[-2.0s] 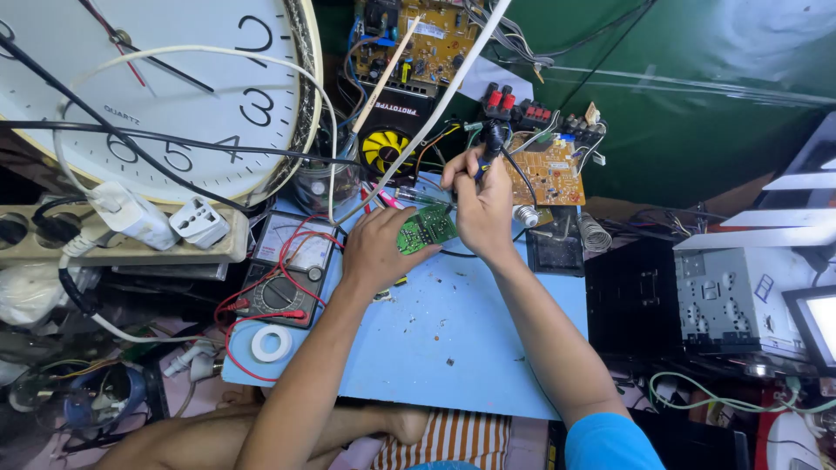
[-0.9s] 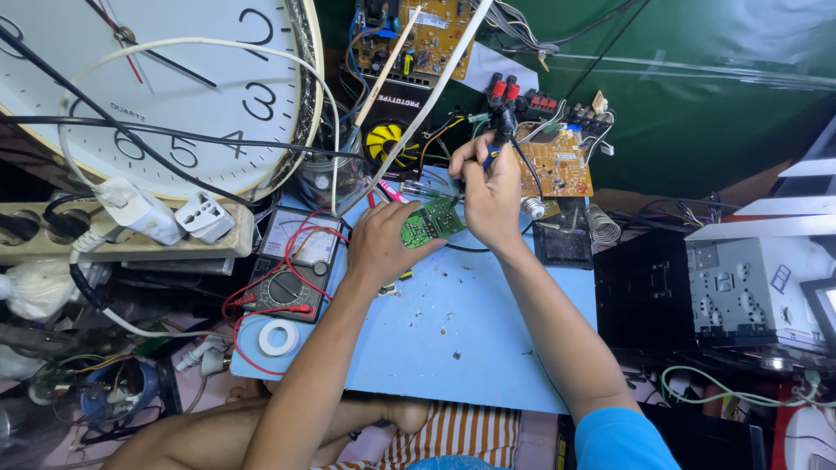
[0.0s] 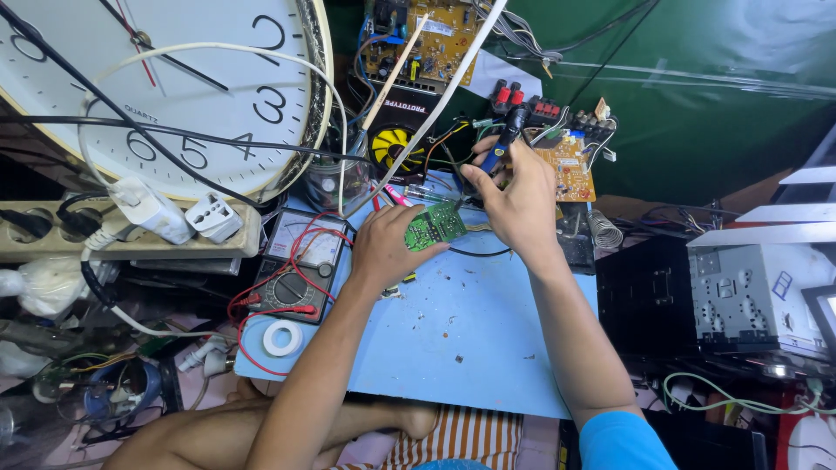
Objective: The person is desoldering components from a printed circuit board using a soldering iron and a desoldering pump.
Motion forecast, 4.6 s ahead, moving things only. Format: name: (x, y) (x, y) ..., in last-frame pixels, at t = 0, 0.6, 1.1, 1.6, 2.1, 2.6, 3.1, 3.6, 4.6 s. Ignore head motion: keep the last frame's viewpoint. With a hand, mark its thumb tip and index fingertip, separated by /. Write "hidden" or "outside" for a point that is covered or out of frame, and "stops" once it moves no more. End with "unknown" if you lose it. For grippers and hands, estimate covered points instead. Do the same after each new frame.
left hand: (446, 247)/(424, 208) (445, 247)/(424, 207) (446, 246)/(424, 207) (445, 246)/(423, 207) (446, 246)/(423, 206) (446, 246)/(411, 213) stops
right hand: (466, 168)/(476, 151) (462, 167)/(480, 155) (459, 173)/(475, 163) (465, 173)/(476, 161) (461, 171)/(476, 160) (472, 172)/(483, 166) stops

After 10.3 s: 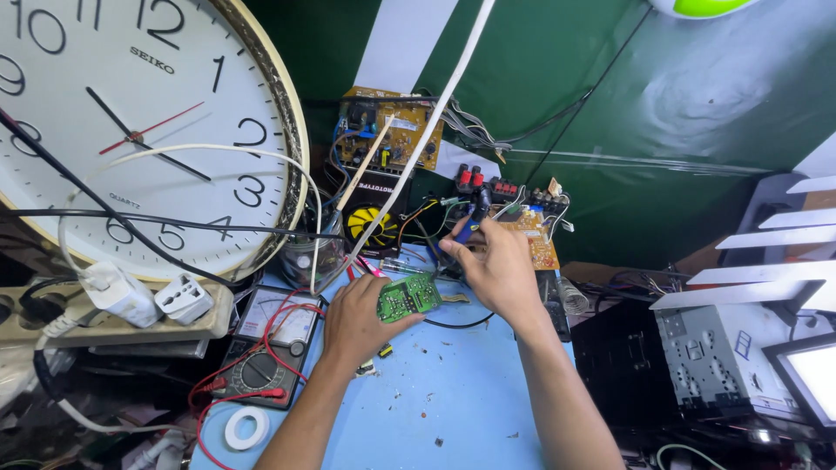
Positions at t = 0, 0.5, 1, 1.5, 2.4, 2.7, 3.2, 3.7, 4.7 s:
right hand: (446, 246)/(454, 239) (444, 244)/(452, 233) (436, 249)/(447, 240) (445, 244)/(456, 237) (437, 252)/(447, 238) (431, 254)/(437, 237) (432, 246)/(437, 232) (431, 252)/(440, 236) (438, 250)/(444, 237)

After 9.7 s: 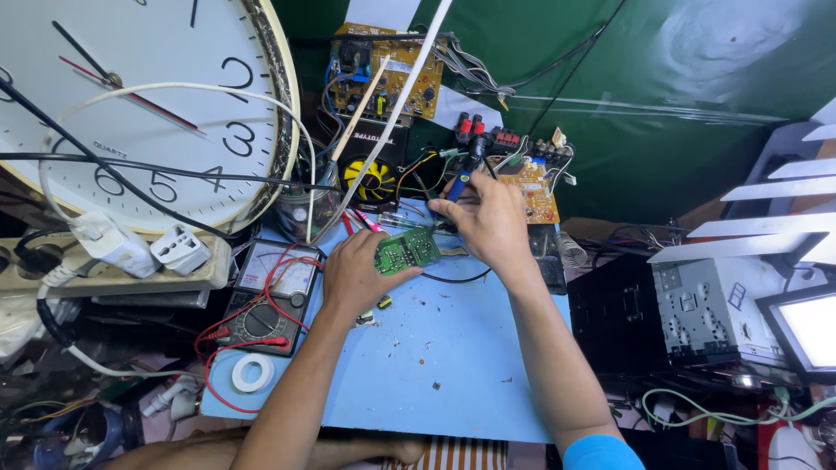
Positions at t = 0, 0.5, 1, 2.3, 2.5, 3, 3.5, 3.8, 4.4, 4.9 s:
right hand: (435, 203)/(449, 191) (440, 190)/(445, 175) (446, 190)/(443, 174) (448, 173)/(444, 176) stops

